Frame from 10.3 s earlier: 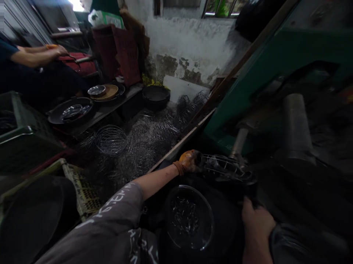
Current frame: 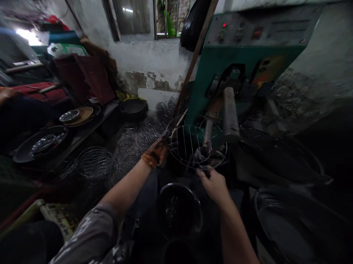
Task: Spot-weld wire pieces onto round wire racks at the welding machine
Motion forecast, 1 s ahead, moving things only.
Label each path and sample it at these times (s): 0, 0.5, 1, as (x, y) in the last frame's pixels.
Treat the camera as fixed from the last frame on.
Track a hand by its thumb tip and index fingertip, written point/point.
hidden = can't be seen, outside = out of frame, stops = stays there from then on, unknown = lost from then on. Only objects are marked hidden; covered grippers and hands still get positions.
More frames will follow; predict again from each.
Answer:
right hand: (201, 170)/(199, 170) (211, 168)/(209, 170) (217, 155)/(216, 157)

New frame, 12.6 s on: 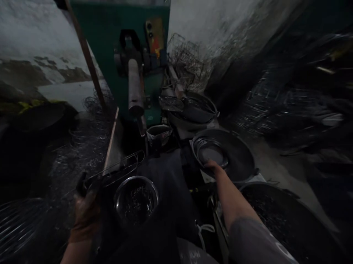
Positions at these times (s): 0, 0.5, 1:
left hand: (100, 180)/(84, 174) (109, 176)/(90, 171) (110, 178)/(93, 170)
right hand: (200, 160)/(203, 157) (205, 165)/(206, 163) (215, 166)/(214, 164)

